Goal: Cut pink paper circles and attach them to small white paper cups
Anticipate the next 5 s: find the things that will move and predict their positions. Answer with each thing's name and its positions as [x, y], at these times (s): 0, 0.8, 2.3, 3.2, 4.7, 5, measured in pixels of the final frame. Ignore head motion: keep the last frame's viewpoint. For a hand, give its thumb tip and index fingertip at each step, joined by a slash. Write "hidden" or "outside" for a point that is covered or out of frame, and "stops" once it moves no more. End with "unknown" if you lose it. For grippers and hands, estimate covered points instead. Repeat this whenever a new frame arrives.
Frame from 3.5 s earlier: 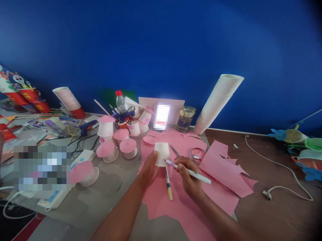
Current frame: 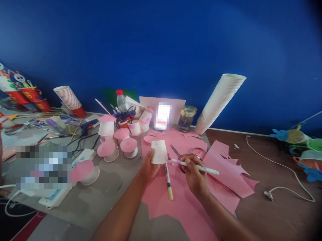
white marker with pink tip: [195, 167] [186, 174] [191, 169] [187, 172] [188, 170] [195, 166]
left hand: [153, 147]/[163, 147] [160, 152]/[165, 154] [155, 149]/[163, 148] [158, 151]/[165, 153] [158, 150]/[164, 148] [156, 150]/[163, 147]
right hand: [186, 158]/[183, 164] [177, 166]/[174, 168] [182, 161]/[180, 167] [178, 164]/[175, 169] [178, 163]/[176, 169] [185, 159]/[182, 165]

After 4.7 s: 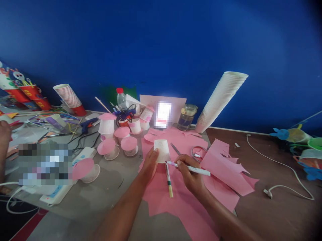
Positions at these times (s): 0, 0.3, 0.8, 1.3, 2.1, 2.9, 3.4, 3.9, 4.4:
white marker with pink tip: [189, 168] [195, 164] [189, 169] [187, 170] [191, 168] [196, 162] [194, 173] [185, 175] [184, 176]
right hand: [179, 161]/[176, 167] [185, 157]/[183, 163] [179, 162]/[177, 167] [178, 163]/[175, 168] [181, 161]/[178, 167] [187, 155]/[186, 147] [178, 164]/[178, 159] [175, 165]/[172, 161] [173, 166]/[169, 165]

